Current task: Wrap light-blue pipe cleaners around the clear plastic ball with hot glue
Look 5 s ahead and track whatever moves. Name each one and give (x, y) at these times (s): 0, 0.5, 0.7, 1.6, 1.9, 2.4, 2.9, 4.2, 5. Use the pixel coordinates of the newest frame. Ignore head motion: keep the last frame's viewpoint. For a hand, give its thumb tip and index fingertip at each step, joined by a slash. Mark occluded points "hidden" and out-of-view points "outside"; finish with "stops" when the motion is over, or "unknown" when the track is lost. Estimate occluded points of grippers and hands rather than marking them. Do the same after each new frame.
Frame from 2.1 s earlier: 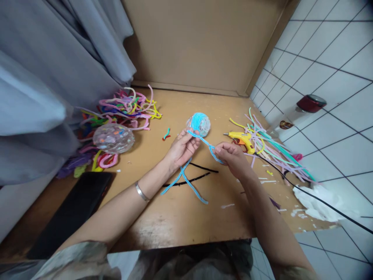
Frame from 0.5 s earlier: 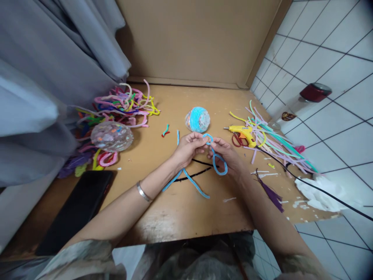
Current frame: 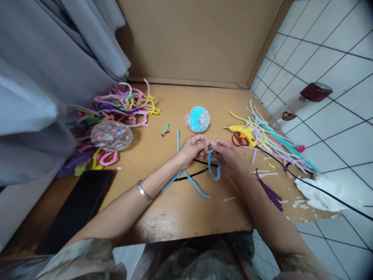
light-blue pipe cleaner: (210, 155) (209, 155) (213, 148) (210, 148) (205, 150) (207, 144) (214, 142) (209, 144) (208, 152)
left hand: (215, 141)/(207, 144) (213, 143)/(205, 143) (211, 143)/(196, 142) (204, 127)/(207, 129) (206, 129)/(205, 127) (192, 118)/(189, 121) (222, 156)/(216, 158) (221, 140)/(208, 152) (179, 98)/(179, 121)
right hand: (210, 143)/(212, 149) (210, 142)/(212, 150) (212, 141)/(218, 149) (206, 148)/(209, 153) (203, 152)/(207, 158) (209, 144)/(210, 154) (218, 135)/(215, 148) (215, 142)/(221, 155) (233, 110)/(229, 133)

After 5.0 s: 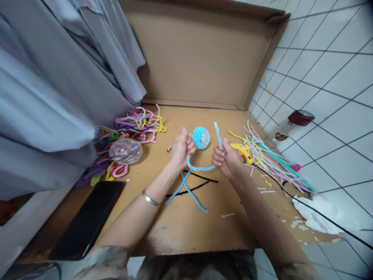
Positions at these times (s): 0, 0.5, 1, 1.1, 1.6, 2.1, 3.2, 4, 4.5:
light-blue pipe cleaner: (207, 169) (205, 155) (206, 159) (204, 157) (203, 154) (205, 154) (215, 155) (211, 157) (216, 163)
left hand: (184, 123)/(183, 141) (207, 132)/(207, 140) (195, 124)/(197, 129) (194, 123)/(195, 127) (188, 117)/(189, 119) (200, 127)/(201, 130) (219, 157)/(214, 167) (214, 156)/(210, 162) (220, 162)/(216, 168)
right hand: (228, 134)/(225, 152) (204, 154)/(206, 161) (208, 172)/(208, 179) (209, 174)/(209, 182) (220, 182)/(218, 180) (219, 158)/(216, 156) (220, 156)/(220, 161) (216, 154)/(214, 159) (225, 152)/(221, 158)

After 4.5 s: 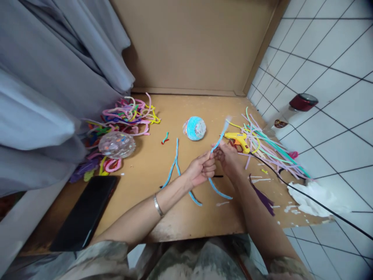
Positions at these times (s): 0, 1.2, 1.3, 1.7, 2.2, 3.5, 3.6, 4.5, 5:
light-blue pipe cleaner: (211, 153) (200, 151) (199, 151) (206, 147) (206, 147) (198, 149) (199, 149) (210, 154) (211, 154)
left hand: (215, 152)/(210, 159) (200, 133)/(200, 138) (198, 132)/(198, 137) (206, 145)/(206, 151) (203, 151)/(206, 156) (200, 136)/(198, 139) (201, 135)/(198, 139) (210, 157)/(210, 156) (209, 156)/(210, 158)

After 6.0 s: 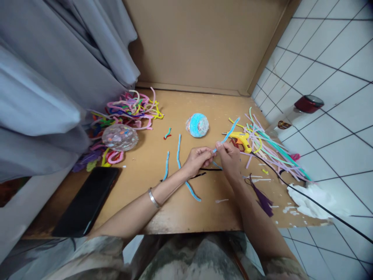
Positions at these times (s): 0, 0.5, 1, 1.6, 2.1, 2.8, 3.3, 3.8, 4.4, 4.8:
left hand: (213, 154)/(214, 157) (210, 153)/(206, 160) (215, 157)/(217, 160) (210, 153)/(209, 161) (209, 154)/(209, 162) (210, 151)/(206, 160) (211, 149)/(209, 156) (214, 148)/(210, 157) (216, 155)/(214, 164) (216, 155)/(215, 164)
right hand: (217, 143)/(218, 155) (211, 149)/(213, 160) (218, 142)/(219, 155) (210, 150)/(211, 155) (213, 153)/(213, 159) (217, 148)/(217, 154) (223, 147)/(224, 152) (211, 144)/(214, 151) (223, 125)/(226, 131) (222, 123)/(225, 129)

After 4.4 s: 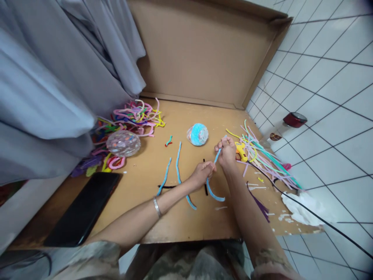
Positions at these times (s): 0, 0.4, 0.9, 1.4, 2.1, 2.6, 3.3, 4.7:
light-blue pipe cleaner: (216, 160) (215, 160) (218, 162) (211, 158) (206, 157) (201, 153) (206, 153) (209, 153)
left hand: (216, 162)/(214, 171) (216, 163)/(214, 171) (218, 165)/(216, 174) (212, 160)/(214, 165) (207, 154)/(205, 158) (203, 148)/(203, 150) (207, 152)/(207, 156) (207, 161)/(209, 163)
right hand: (222, 135)/(224, 140) (221, 133)/(224, 139) (229, 130)/(231, 132) (227, 129)/(220, 136) (203, 163)/(207, 169) (206, 162)/(208, 164) (209, 160)/(207, 162) (210, 163)/(206, 163)

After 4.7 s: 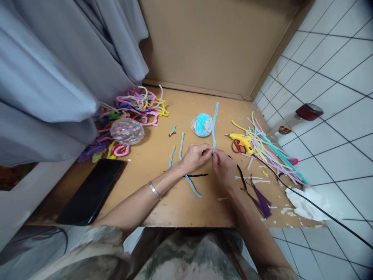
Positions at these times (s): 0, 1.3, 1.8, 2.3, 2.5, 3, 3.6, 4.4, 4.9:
light-blue pipe cleaner: (214, 145) (213, 145) (208, 144) (207, 145) (208, 146) (208, 149) (221, 156) (204, 145) (202, 148)
left hand: (212, 152)/(214, 154) (215, 147)/(213, 153) (211, 138)/(207, 144) (210, 137)/(207, 142) (211, 139)/(209, 144) (209, 141)/(208, 148) (214, 150)/(212, 158) (204, 136)/(206, 142) (201, 130)/(202, 132)
right hand: (215, 155)/(210, 155) (212, 160)/(212, 159) (204, 161)/(204, 163) (212, 155)/(208, 154) (209, 152)/(206, 156) (208, 155)/(209, 156) (213, 153)/(217, 157) (207, 151)/(209, 154) (203, 155)/(204, 159)

